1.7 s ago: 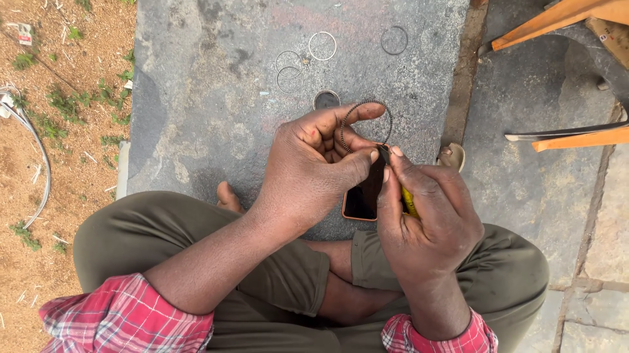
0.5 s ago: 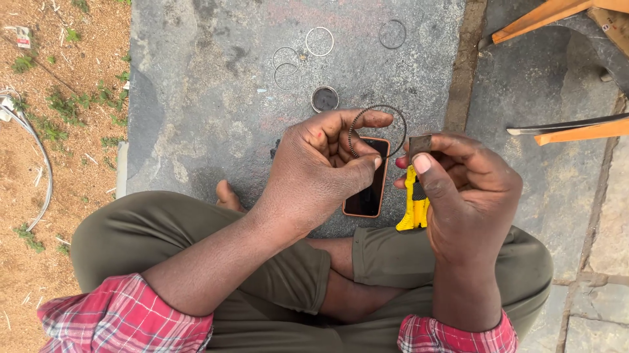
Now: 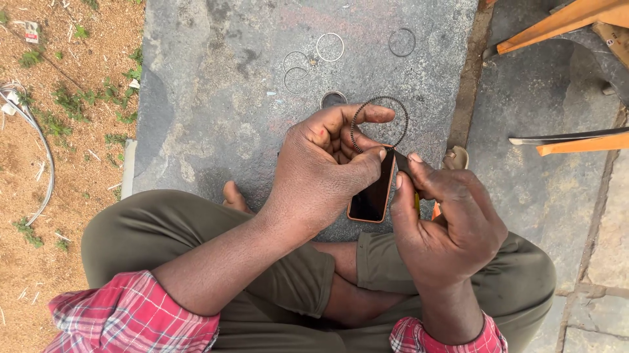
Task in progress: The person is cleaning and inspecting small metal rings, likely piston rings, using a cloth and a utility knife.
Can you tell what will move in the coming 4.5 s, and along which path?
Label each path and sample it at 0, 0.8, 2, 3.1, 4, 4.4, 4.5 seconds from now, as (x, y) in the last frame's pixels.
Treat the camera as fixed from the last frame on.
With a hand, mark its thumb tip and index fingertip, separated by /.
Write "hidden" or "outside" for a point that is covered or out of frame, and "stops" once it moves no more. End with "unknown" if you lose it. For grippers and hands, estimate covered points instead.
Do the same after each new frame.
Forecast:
yellow utility knife: (417, 204) (405, 234) (421, 207) stops
left hand: (382, 155)/(388, 117) (382, 163)/(368, 137) (380, 160)/(366, 139) (382, 158)/(368, 137) (376, 148)/(361, 132) (380, 149)/(363, 134) (381, 151)/(365, 137)

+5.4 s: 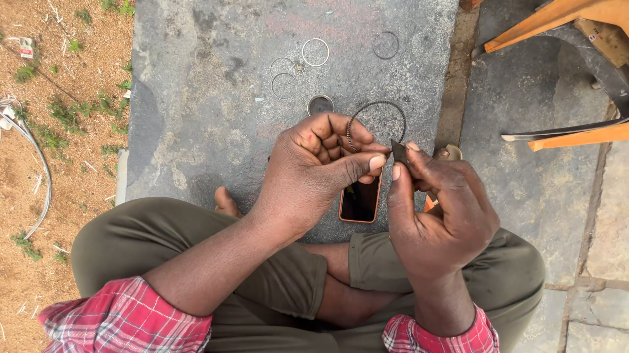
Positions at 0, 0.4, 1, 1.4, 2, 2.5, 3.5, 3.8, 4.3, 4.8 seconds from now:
dark corrugated metal ring: (376, 127) (372, 130) (375, 133) (364, 123) (371, 129) (370, 130) (367, 131) (366, 132) (366, 137) (354, 119)
small dark piece of sandpaper: (399, 152) (395, 153) (389, 157) (383, 158) (387, 159) (385, 156) (388, 160) (388, 163) (382, 164) (383, 162)
left hand: (372, 155)/(364, 141) (376, 159)/(374, 134) (373, 158)/(367, 137) (365, 152)/(359, 129) (370, 155)/(355, 142) (368, 157)/(353, 144) (367, 156)/(350, 149) (368, 156)/(351, 149) (368, 159)/(350, 151) (356, 145)/(339, 138)
right hand: (402, 162)/(412, 156) (399, 163)/(408, 154) (391, 166)/(401, 160) (388, 167)/(398, 159) (390, 168)/(400, 160) (391, 165)/(398, 155) (394, 172)/(404, 164) (392, 172)/(402, 166) (387, 173)/(394, 168) (390, 171)/(398, 162)

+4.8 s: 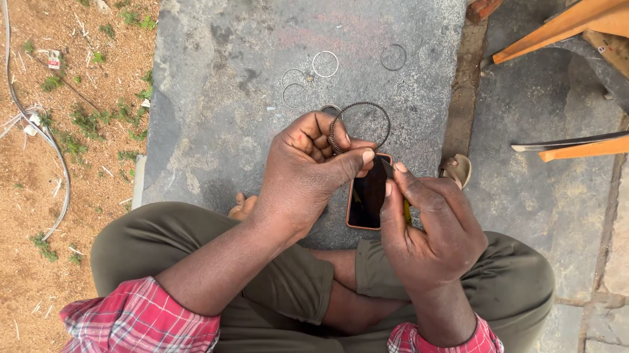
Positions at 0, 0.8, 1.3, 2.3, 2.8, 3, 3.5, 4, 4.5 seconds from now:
dark corrugated metal ring: (360, 128) (374, 146) (362, 139) (412, 148) (408, 145) (392, 132) (387, 132) (388, 138) (389, 142)
small dark piece of sandpaper: (388, 170) (386, 168) (414, 160) (410, 180) (411, 178) (438, 153) (395, 169) (391, 166) (393, 163)
left hand: (362, 153)/(346, 147) (374, 163)/(356, 159) (363, 158)/(348, 150) (392, 189)/(401, 169) (383, 177)/(391, 169) (374, 165)/(378, 161) (368, 160)/(367, 157) (375, 165)/(379, 161) (374, 170)/(382, 166)
right hand: (394, 179)/(402, 170) (393, 179)/(400, 168) (415, 173)/(431, 159) (437, 166)/(425, 170) (437, 172)/(423, 160) (428, 167)/(453, 140) (396, 182)/(410, 179) (390, 180)/(404, 173) (395, 175)/(407, 169)

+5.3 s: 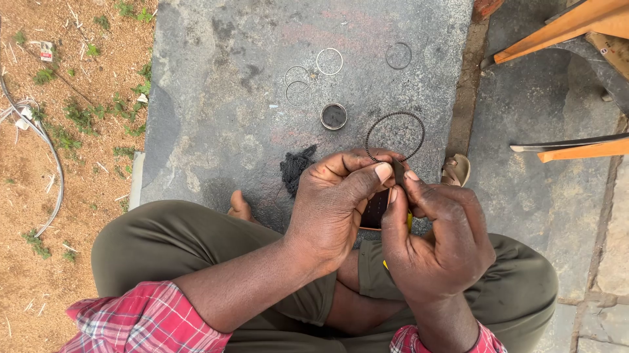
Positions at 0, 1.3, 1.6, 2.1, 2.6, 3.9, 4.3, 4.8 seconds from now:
dark corrugated metal ring: (395, 138) (388, 137) (393, 141) (382, 130) (386, 136) (384, 133) (388, 142) (384, 134)
yellow utility knife: (409, 222) (406, 222) (405, 220) (401, 220) (402, 215) (398, 217) (401, 209) (404, 216)
small dark piece of sandpaper: (398, 172) (396, 172) (395, 170) (389, 174) (393, 168) (387, 166) (389, 159) (395, 170)
left hand: (380, 169)/(384, 169) (368, 166)/(371, 164) (373, 170)/(377, 166) (365, 158)/(372, 152) (366, 162)/(371, 156) (363, 159)/(370, 155) (368, 168)/(374, 162) (363, 159)/(371, 155)
right hand: (397, 184)/(412, 184) (396, 184)/(411, 185) (395, 184)/(408, 185) (392, 185)/(402, 186) (395, 180)/(405, 179) (390, 181)/(399, 180) (392, 173)/(399, 168) (396, 183)/(409, 184)

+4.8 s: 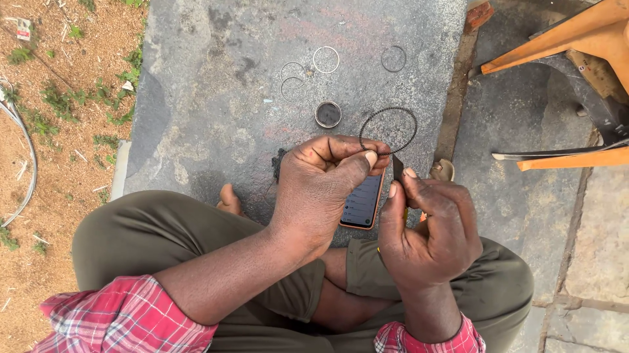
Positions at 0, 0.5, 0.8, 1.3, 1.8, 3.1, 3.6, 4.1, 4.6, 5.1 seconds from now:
dark corrugated metal ring: (388, 131) (396, 134) (392, 137) (391, 138) (396, 144) (393, 137) (389, 140) (394, 149) (384, 136) (390, 142)
left hand: (366, 156)/(374, 152) (375, 163)/(376, 154) (372, 161)/(371, 156) (372, 165)/(374, 158) (377, 164)/(380, 158) (373, 163)/(370, 154) (371, 166)/(368, 157) (377, 172)/(372, 163) (366, 160)/(356, 154) (372, 166)/(363, 161)

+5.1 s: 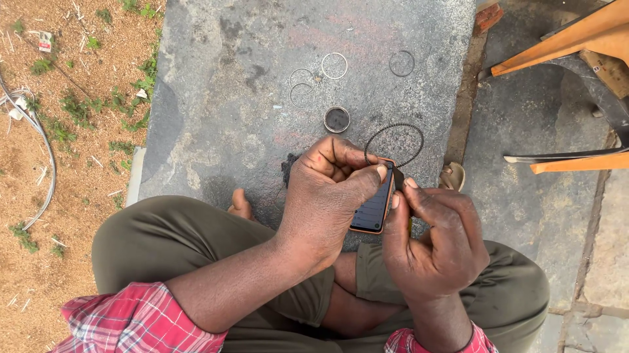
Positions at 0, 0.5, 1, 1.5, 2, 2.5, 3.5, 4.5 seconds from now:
dark corrugated metal ring: (394, 146) (390, 145) (392, 140) (389, 137) (387, 135) (392, 141) (395, 144) (404, 151)
yellow utility knife: (410, 225) (406, 224) (404, 225) (401, 219) (385, 262) (383, 260) (382, 261) (388, 262)
left hand: (377, 170)/(367, 165) (370, 163)/(363, 155) (376, 168)/(360, 149) (375, 169)/(355, 144) (371, 161)/(348, 132) (377, 166)/(354, 140) (379, 170)/(357, 145) (385, 176)/(371, 157)

